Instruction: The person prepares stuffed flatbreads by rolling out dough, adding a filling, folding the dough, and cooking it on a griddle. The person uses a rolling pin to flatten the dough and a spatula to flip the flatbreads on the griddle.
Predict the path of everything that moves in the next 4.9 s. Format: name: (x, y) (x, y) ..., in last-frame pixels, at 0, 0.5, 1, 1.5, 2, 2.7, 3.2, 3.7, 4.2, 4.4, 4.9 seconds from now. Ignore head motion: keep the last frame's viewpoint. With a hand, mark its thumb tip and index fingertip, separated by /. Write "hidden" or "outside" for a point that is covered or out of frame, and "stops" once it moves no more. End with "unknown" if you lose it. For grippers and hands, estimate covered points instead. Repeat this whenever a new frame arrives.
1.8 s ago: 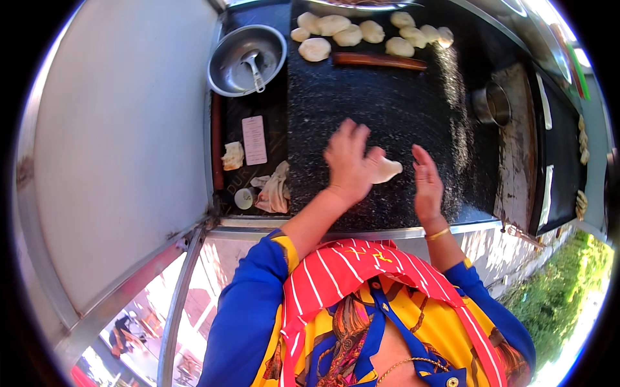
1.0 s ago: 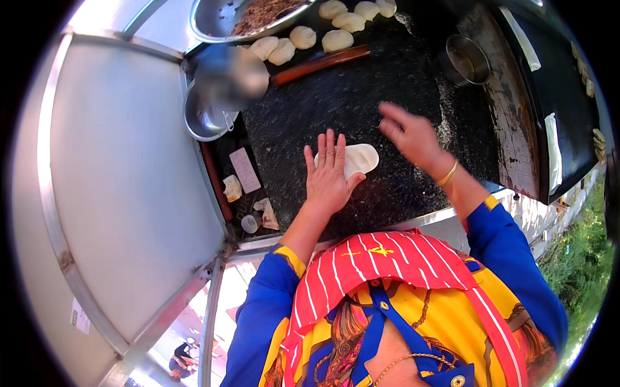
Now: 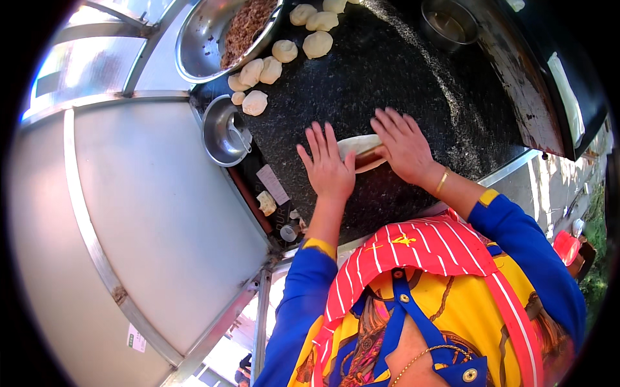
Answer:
wooden rolling pin: (365, 158) (357, 138) (367, 155) (371, 167) (381, 172) (368, 159) (392, 142) (373, 162) (318, 192) (366, 172) (415, 153)
flattened piece of white dough: (357, 154) (359, 149) (359, 146) (367, 142) (365, 144) (372, 149) (380, 149) (383, 143) (370, 148) (370, 148) (371, 141)
left hand: (349, 151)/(325, 126) (340, 118)/(313, 97) (360, 158)/(340, 131) (351, 155)/(343, 129) (353, 133)/(345, 127) (372, 148)/(380, 117) (413, 132)/(421, 96) (386, 129)/(395, 97) (302, 157)/(301, 147) (339, 139)/(337, 125) (357, 147)/(354, 145)
right hand: (381, 147)/(375, 123) (376, 108)/(382, 85) (378, 151)/(380, 123) (399, 181)/(397, 164) (385, 214)/(397, 191) (377, 192)/(386, 169) (399, 176)/(411, 153) (379, 187)/(388, 168) (347, 221)/(348, 199) (370, 210)/(383, 190) (404, 188)/(424, 174)

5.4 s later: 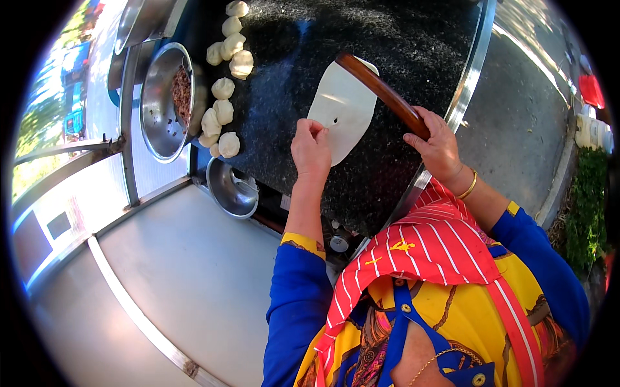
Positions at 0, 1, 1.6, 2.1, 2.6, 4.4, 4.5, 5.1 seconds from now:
wooden rolling pin: (387, 94) (352, 32) (345, 24) (349, 28) (362, 20) outside outside (363, 12)
flattened piece of white dough: (342, 110) (336, 111) (339, 108) (347, 84) (355, 83) (359, 89) (358, 89) (274, 153)
left hand: (326, 133)/(322, 128) (350, 159)/(340, 150) (324, 134)/(319, 138) (303, 87)/(287, 84) (341, 72)/(331, 61) (345, 89)/(332, 88) (342, 89)/(329, 90) (249, 137)/(237, 136)
right hand: (407, 135)/(415, 109) (383, 54)/(379, 30) (364, 40)/(358, 18) (373, 49)/(366, 24) (355, 62)/(342, 47) outside (389, 1)/outside (395, 23)/(388, 5)

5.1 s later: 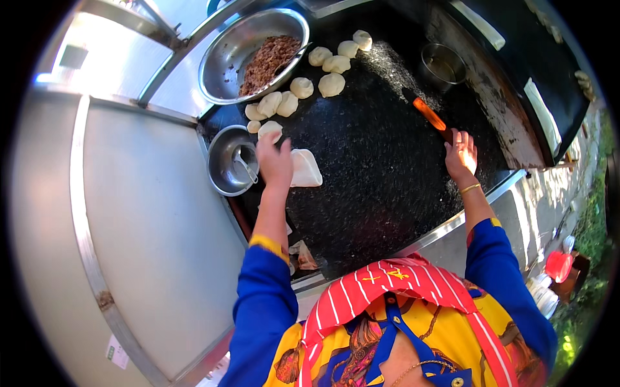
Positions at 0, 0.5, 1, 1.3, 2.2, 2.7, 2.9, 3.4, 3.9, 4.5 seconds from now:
wooden rolling pin: (436, 121) (443, 123) (440, 125) (439, 128) (449, 106) (449, 106) (449, 106) (449, 106) (449, 106) (450, 112)
flattened piece of white dough: (300, 168) (296, 171) (296, 171) (296, 171) (296, 173) (311, 163) (312, 161) (307, 159) (309, 162) (314, 155)
round piece of white dough: (331, 84) (361, 104) (370, 160) (374, 191) (372, 196) stops
left hand: (290, 140)/(280, 130) (368, 116)/(354, 107) (398, 188)/(384, 160) (400, 188)/(397, 159) (293, 159)/(290, 154) (318, 175)/(308, 155) (318, 177)/(308, 155) (319, 173)/(310, 151) (351, 198)/(345, 170) (326, 164)/(303, 142)
right hand: (448, 144)/(454, 129) (453, 145)/(457, 129) (450, 144)/(454, 128) (446, 144)/(449, 128) (314, 168)/(313, 144) (320, 179)/(314, 149) (316, 180)/(311, 146) (323, 175)/(315, 142) (347, 148)/(339, 129) (452, 126)/(456, 109)

